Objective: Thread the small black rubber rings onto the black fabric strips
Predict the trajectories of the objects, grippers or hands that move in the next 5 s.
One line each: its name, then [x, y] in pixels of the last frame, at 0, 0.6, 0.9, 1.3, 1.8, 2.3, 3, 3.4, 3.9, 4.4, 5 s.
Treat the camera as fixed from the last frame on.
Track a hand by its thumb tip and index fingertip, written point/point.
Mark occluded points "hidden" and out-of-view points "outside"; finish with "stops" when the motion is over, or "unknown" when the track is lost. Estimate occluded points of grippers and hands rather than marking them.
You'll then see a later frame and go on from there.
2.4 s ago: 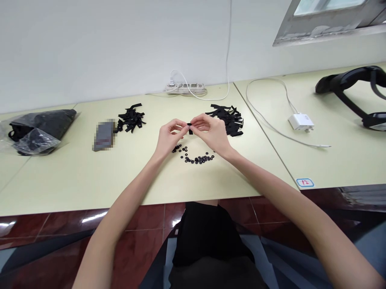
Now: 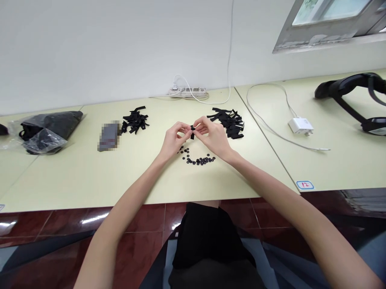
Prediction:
black fabric strip: hidden hidden hidden hidden hidden hidden hidden hidden [203, 121] [193, 128] [191, 130]
left hand: [194, 132]/[191, 132] [194, 129]/[191, 131] [193, 128]/[190, 130] [192, 127]/[189, 131] [189, 124]/[188, 131] [191, 125]/[188, 132] [135, 117]/[139, 118] [161, 120]/[161, 116] [186, 129]/[187, 126] [192, 130]/[191, 131] [189, 130]/[190, 131]
right hand: [193, 131]/[194, 130] [192, 131]/[194, 131] [191, 130]/[193, 133] [191, 133]/[193, 137] [194, 124]/[197, 132] [196, 121]/[197, 134] [206, 125]/[204, 130] [216, 125]/[212, 122] [205, 122]/[206, 122] [193, 129]/[198, 126] [191, 132]/[194, 131]

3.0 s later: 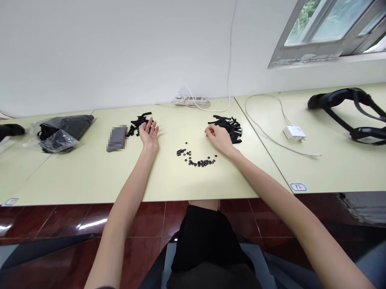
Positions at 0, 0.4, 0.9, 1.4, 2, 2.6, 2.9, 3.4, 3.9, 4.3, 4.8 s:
black fabric strip: hidden hidden [204, 126] [195, 132] [193, 133] [194, 133] [195, 138] [196, 139] [185, 135] [181, 130] [186, 129]
left hand: [143, 121]/[146, 123] [166, 124]/[166, 121] [189, 132]/[190, 131] [194, 133]/[194, 135] [192, 133]/[192, 135] [191, 132]/[191, 133] [191, 133]/[191, 132] [192, 132]/[189, 127] [184, 127]/[179, 128] [182, 128]/[178, 124] [188, 131]/[185, 122]
right hand: [207, 130]/[206, 134] [217, 130]/[213, 128] [206, 127]/[207, 126] [195, 133]/[199, 130] [193, 135]/[196, 135] [195, 134]/[196, 135] [194, 134]/[195, 134] [191, 136]/[197, 134] [188, 153]/[187, 153] [187, 149]/[185, 151] [189, 145]/[189, 149]

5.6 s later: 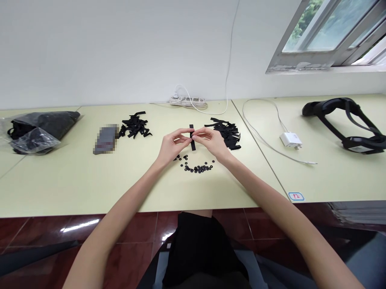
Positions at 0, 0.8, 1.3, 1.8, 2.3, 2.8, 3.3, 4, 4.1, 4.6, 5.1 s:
black fabric strip: [192, 137] [193, 134] [191, 136] [182, 129] [187, 137] [189, 143] [189, 146] [184, 145] [184, 146] [186, 142] [191, 144]
left hand: [194, 140]/[194, 132] [194, 137]/[192, 131] [191, 136]/[189, 137] [183, 130]/[180, 132] [188, 136]/[185, 138] [191, 148]/[187, 150] [190, 146]/[192, 148] [190, 146]/[188, 148] [191, 147]/[189, 147] [192, 145]/[191, 144] [190, 146]/[187, 152]
right hand: [191, 137]/[193, 136] [191, 135]/[195, 134] [190, 137]/[192, 136] [185, 155]/[183, 159] [191, 139]/[193, 140] [196, 138]/[195, 140] [187, 144]/[189, 145] [186, 144]/[189, 138] [187, 142]/[192, 139] [190, 140]/[190, 143] [191, 139]/[192, 143]

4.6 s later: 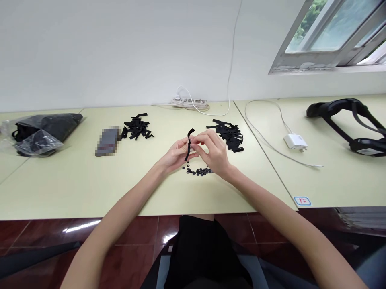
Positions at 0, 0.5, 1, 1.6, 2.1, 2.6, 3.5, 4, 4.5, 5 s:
black fabric strip: [189, 144] [193, 147] [190, 142] [194, 148] [202, 133] [195, 140] [191, 143] [193, 145] [194, 144] [192, 137]
left hand: [195, 147]/[193, 146] [192, 149]/[189, 155] [191, 147]/[192, 151] [195, 145]/[199, 142] [197, 142]/[194, 140] [194, 137]/[192, 138] [194, 138]/[192, 139] [196, 141]/[192, 140] [195, 139]/[194, 140] [189, 135]/[187, 138]
right hand: [193, 142]/[192, 146] [193, 142]/[194, 146] [191, 143]/[187, 144] [192, 141]/[189, 144] [201, 131]/[198, 136] [193, 138]/[195, 143] [195, 136]/[195, 139] [196, 139]/[196, 138] [194, 140]/[197, 143] [193, 141]/[195, 144]

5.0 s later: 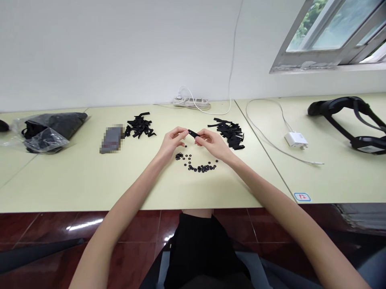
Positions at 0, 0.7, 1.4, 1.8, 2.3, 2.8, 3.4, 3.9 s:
black fabric strip: hidden hidden hidden [193, 139] [189, 135] [183, 131] [185, 136] [195, 136]
left hand: [191, 131]/[189, 135] [154, 123]/[154, 125] [163, 122]/[161, 121] [195, 140]/[193, 140] [186, 130]/[182, 133] [175, 122]/[176, 128] [190, 137]/[183, 129] [200, 144]/[202, 128]
right hand: [195, 138]/[197, 141] [216, 125]/[216, 128] [224, 121]/[224, 125] [196, 139]/[198, 141] [195, 141]/[196, 147] [194, 148]/[186, 146] [193, 144]/[193, 147] [194, 138]/[194, 142]

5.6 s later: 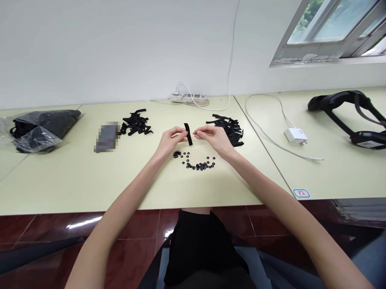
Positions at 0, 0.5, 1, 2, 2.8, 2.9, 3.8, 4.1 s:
left hand: [191, 131]/[187, 135] [192, 130]/[188, 135] [194, 133]/[190, 135] [197, 135]/[192, 135] [186, 129]/[184, 129] [188, 129]/[186, 129] [195, 139]/[191, 139] [194, 137]/[190, 137]
right hand: [194, 132]/[195, 133] [194, 133]/[195, 134] [192, 137]/[193, 137] [194, 134]/[195, 135] [189, 153]/[187, 155] [189, 153]/[188, 156] [198, 128]/[198, 130] [202, 125]/[200, 128]

